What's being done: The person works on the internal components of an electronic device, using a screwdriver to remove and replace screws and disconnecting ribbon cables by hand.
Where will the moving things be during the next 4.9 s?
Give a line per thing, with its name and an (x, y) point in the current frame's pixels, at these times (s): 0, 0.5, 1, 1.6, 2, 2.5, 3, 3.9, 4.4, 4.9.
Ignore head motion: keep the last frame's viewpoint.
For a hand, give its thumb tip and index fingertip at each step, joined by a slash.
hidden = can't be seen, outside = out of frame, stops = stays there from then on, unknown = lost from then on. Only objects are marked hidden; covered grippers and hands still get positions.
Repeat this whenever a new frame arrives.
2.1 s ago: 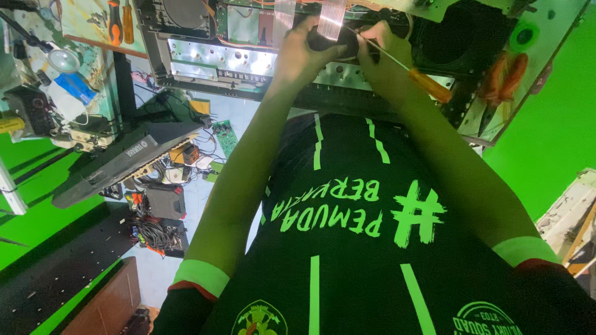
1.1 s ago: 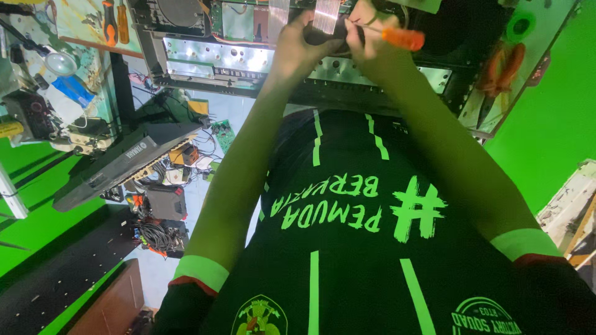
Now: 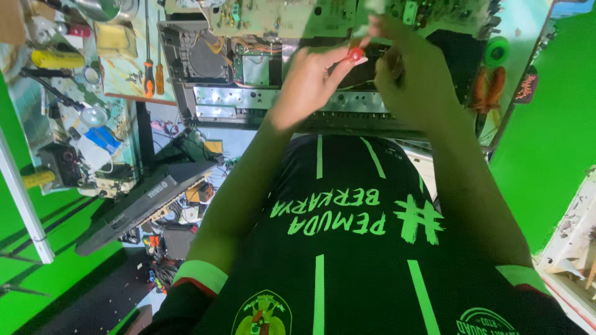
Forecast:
orange-handled screwdriver: (356, 54) (351, 60) (346, 71) (355, 65) (342, 62) hidden hidden (332, 48) (327, 54) (299, 81)
left hand: (352, 62)/(363, 49) (348, 68)/(357, 50) (345, 73)/(353, 60) (346, 80)/(360, 57) (346, 72)/(350, 63) (334, 70)/(344, 64) (327, 75)/(340, 72) (337, 55)/(334, 36) (334, 57)/(331, 35) (283, 80)/(279, 67)
right hand: (384, 69)/(373, 29) (342, 70)/(352, 52) (344, 73)/(337, 53) (347, 70)/(346, 49) (350, 64)/(338, 47) (342, 72)/(329, 52) (331, 78)/(322, 55) (335, 52)/(330, 38) (329, 54)/(320, 31) (361, 96)/(354, 96)

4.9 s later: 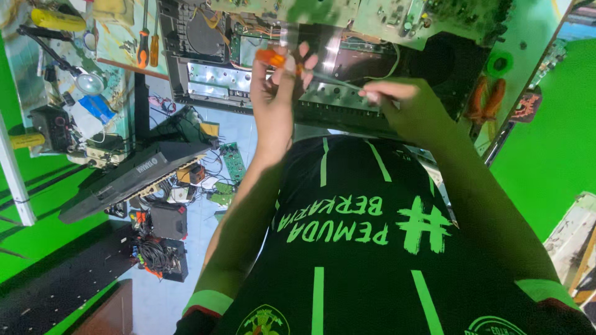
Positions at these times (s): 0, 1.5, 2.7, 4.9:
left hand: (288, 68)/(285, 54) (310, 70)/(313, 71) (305, 83)/(309, 70) unknown
right hand: (370, 97)/(363, 96) (353, 91)/(353, 78) (340, 89)/(351, 66) unknown

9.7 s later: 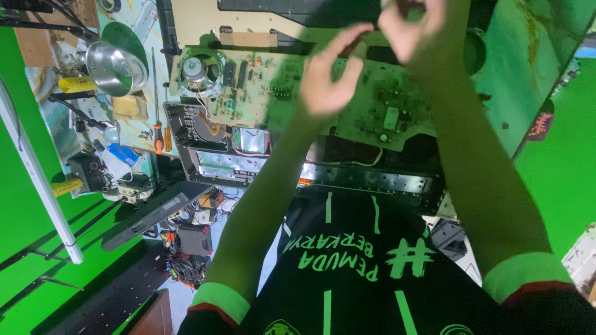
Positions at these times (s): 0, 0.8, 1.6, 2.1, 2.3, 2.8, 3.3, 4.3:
wide flat ribbon cable: hidden (322, 144) (322, 144) (330, 136) (333, 138) (337, 138) (337, 137) (327, 129)
left hand: (353, 56)/(363, 30) (310, 170)/(317, 178) (296, 181)/(302, 185) (319, 154)/(321, 136) (320, 156)/(324, 141) (321, 162)/(325, 147) (315, 158)/(323, 147) (312, 152)/(323, 138)

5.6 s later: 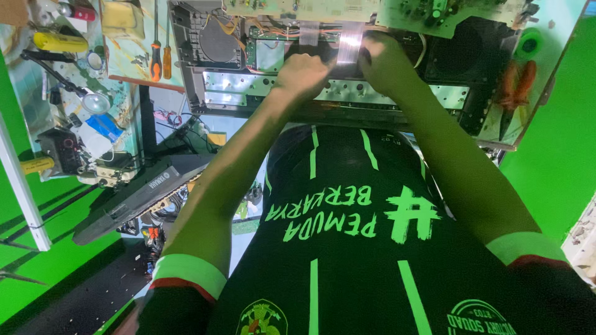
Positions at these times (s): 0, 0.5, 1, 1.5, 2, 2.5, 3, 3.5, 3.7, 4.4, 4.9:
left hand: (333, 62)/(329, 57) (331, 68)/(321, 66) (331, 62)/(323, 61) (322, 76)/(337, 49) (324, 77)/(340, 48) (327, 76)/(339, 49) (326, 76)/(340, 52) stops
right hand: (358, 51)/(357, 51) (356, 52)/(357, 52) (356, 50)/(357, 51) (356, 43)/(354, 42) (355, 42)/(350, 41) (353, 43)/(346, 36) (350, 42)/(344, 35) (354, 48)/(347, 39) (357, 46)/(348, 40) (360, 57)/(356, 53) (360, 59)/(356, 53)

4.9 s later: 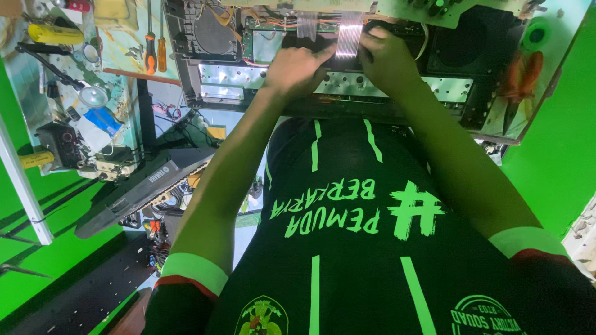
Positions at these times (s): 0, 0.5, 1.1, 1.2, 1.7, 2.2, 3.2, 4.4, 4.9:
orange-handled screwdriver: hidden hidden hidden hidden hidden hidden (342, 101) (452, 55) (440, 5)
left hand: (320, 68)/(338, 42) (322, 70)/(337, 41) (320, 66)/(338, 39) (322, 66)/(338, 40) (323, 69)/(338, 42) (310, 69)/(337, 35) (325, 109)/(327, 94) (398, 80)/(407, 63) (371, 5)/outside
right hand: (360, 50)/(355, 44) (360, 52)/(354, 45) (362, 52)/(358, 50) (361, 52)/(357, 49) (364, 52)/(354, 46) (367, 53)/(356, 43) (361, 105)/(362, 98) (421, 64)/(409, 62) (412, 34)/(406, 29)

